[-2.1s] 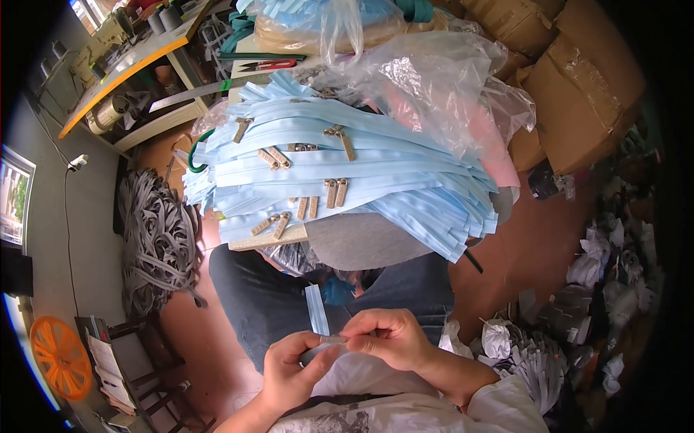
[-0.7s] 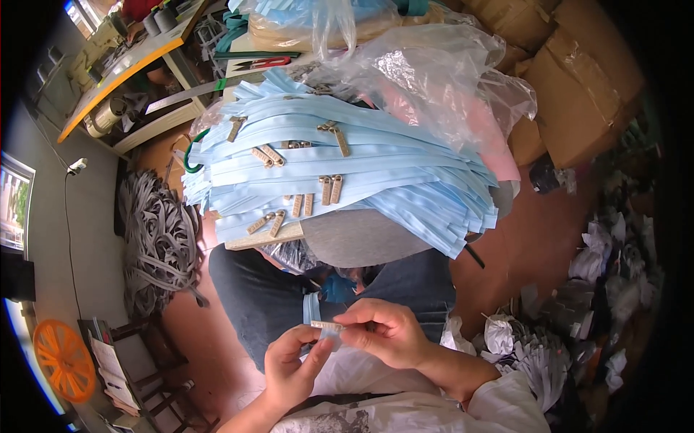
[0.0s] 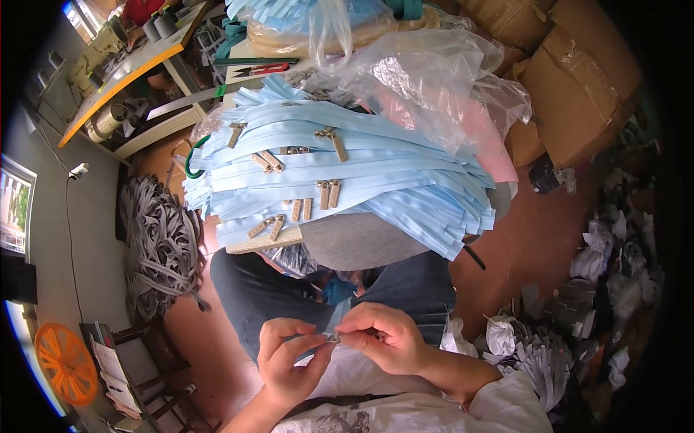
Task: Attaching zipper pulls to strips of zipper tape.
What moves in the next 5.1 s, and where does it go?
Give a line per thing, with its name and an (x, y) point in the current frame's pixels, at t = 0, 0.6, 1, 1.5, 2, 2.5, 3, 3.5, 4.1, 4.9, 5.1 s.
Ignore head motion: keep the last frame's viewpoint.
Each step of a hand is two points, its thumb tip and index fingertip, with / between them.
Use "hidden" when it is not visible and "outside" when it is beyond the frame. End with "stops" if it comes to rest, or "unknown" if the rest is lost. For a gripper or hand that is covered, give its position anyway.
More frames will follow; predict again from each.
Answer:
light blue zipper tape strip: (337, 320) (331, 321) (326, 321) (342, 316) (343, 322) (335, 324) (338, 323) (344, 306) (338, 313) (328, 330) (321, 328)
metal zipper pull: (332, 339) (328, 342) (329, 346) (320, 349) (329, 355) (331, 357) (314, 364) (298, 346) (323, 359) (360, 309) (368, 298)
left hand: (330, 348)/(319, 339) (329, 345)/(316, 332) (322, 341)/(317, 342) (313, 343)/(317, 344) (319, 349)/(323, 345) (330, 358)/(326, 351) (312, 355)/(312, 355) (290, 337)/(298, 339) (313, 363)/(310, 353) (297, 344)/(302, 331) (279, 334)/(284, 322)
right hand: (344, 340)/(339, 331) (342, 343)/(336, 337) (336, 350)/(341, 342) (327, 363)/(332, 355) (340, 358)/(345, 351) (337, 368)/(351, 354) (322, 375)/(341, 367) (309, 362)/(322, 352) (325, 370)/(328, 349) (339, 336)/(332, 320) (367, 302)/(355, 284)

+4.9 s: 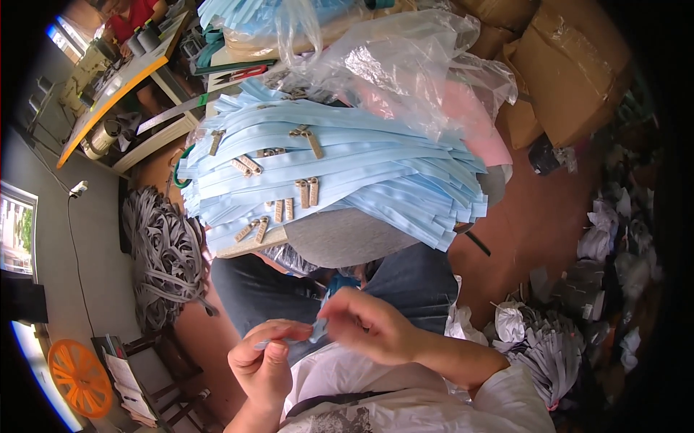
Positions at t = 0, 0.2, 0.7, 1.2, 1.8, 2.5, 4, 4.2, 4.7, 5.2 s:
metal zipper pull: (354, 306) (362, 295) (359, 306) (356, 318) (347, 329) (336, 344) (325, 341) (322, 346) (308, 344) (321, 353)
left hand: (287, 344)/(292, 331) (271, 334)/(277, 323) (300, 338)/(306, 335) (307, 337)/(318, 330) (322, 349)/(331, 345) (325, 353)/(334, 350) (321, 344)/(323, 341) (316, 342)/(320, 340) (301, 343)/(311, 340) (315, 350)/(316, 346)
right hand: (332, 335)/(325, 319) (361, 298)/(349, 281) (373, 308)/(360, 304) (358, 328)/(345, 307) (364, 330)/(358, 329) (349, 343)/(338, 336) (337, 348)/(338, 335) (342, 358)/(336, 343) (336, 367)/(332, 354) (333, 354)/(334, 347)

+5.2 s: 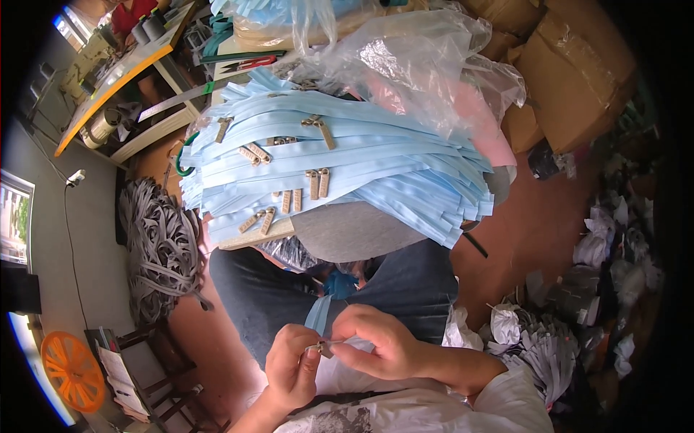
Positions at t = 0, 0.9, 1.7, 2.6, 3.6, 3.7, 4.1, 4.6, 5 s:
metal zipper pull: (324, 350) (323, 356) (323, 359) (323, 354) (332, 365) (332, 365) (333, 368) (333, 365) (334, 362)
left hand: (317, 347)/(319, 342) (319, 351)/(319, 341) (321, 354)/(322, 340) (315, 351)/(323, 337) (327, 361)/(329, 360) (328, 363)/(328, 358) (330, 366)/(326, 363) (327, 367)/(329, 364) (320, 365)/(324, 356)
right hand: (337, 351)/(338, 343) (335, 357)/(332, 347) (334, 361)/(338, 353) (333, 355)/(338, 345) (338, 371)/(344, 356) (337, 369)/(343, 355) (340, 372)/(342, 359) (341, 370)/(343, 360) (341, 360)/(342, 347)

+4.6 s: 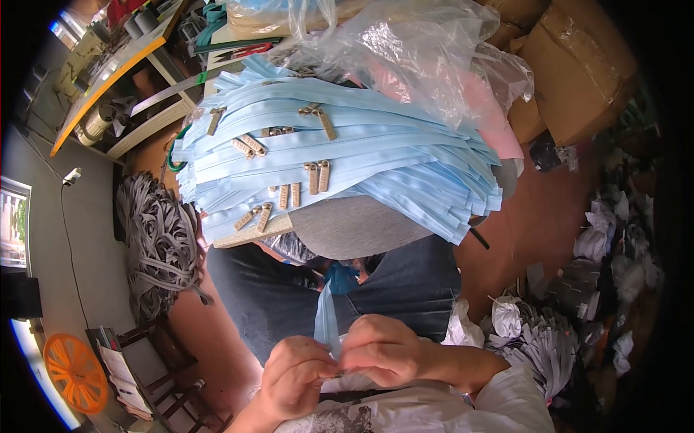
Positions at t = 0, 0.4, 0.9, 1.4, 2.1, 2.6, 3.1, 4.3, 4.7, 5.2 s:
light blue zipper tape strip: (325, 324) (325, 321) (325, 319) (324, 313) (323, 309) (331, 314) (321, 314) (322, 309) (328, 307) (325, 319)
left hand: (329, 367)/(332, 366) (322, 365)/(326, 358) (330, 362)/(325, 354) (329, 366)/(325, 357) (331, 363)/(331, 359) (336, 370)/(323, 363) (335, 372)/(327, 370) (332, 367)/(323, 366) (327, 367)/(319, 359) (323, 364)/(311, 347)

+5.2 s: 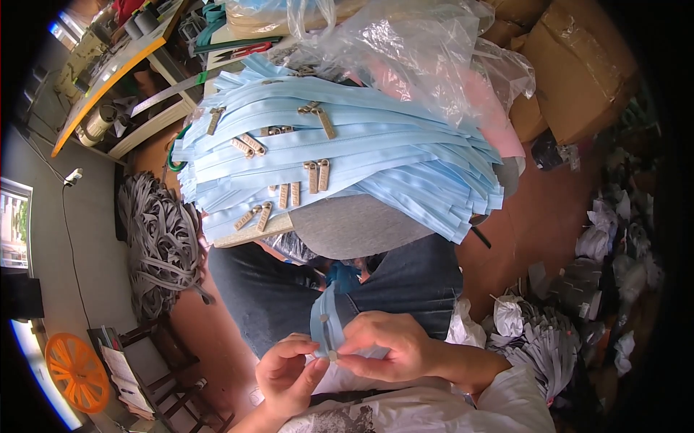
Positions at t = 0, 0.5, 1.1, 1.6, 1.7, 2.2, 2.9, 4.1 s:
metal zipper pull: (333, 355) (331, 350) (331, 354) (330, 347) (329, 345) (328, 342) (331, 347) (330, 350)
right hand: (345, 362)/(346, 351) (342, 360)/(345, 352) (342, 361)/(343, 351) (340, 356)/(343, 346) (339, 354)/(342, 343) (341, 351)/(341, 340) (343, 353)/(342, 337) (346, 359)/(346, 346)

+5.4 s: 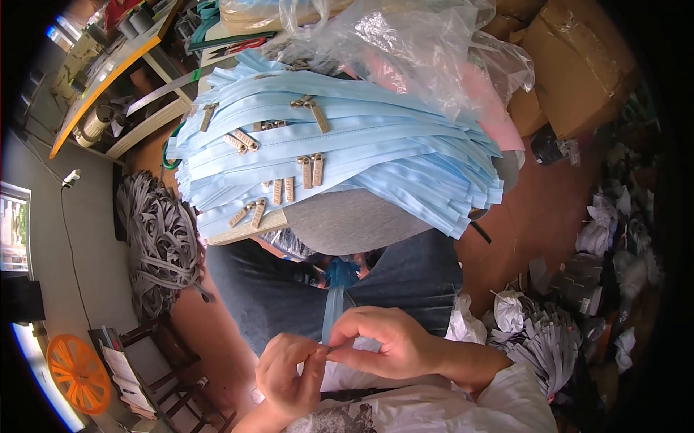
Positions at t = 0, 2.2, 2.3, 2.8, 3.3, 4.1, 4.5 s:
light blue zipper tape strip: (333, 311) (349, 296) (337, 314) (317, 308) (316, 302) (330, 310) (321, 317)
metal zipper pull: hidden (353, 355) (342, 356) (335, 348) (328, 347) (330, 344) (330, 353)
left hand: (324, 350)/(318, 350) (328, 355)/(326, 350) (332, 359)/(325, 352) (329, 357)/(321, 353) (331, 354)/(320, 358) (336, 354)/(320, 341) (340, 360)/(324, 350)

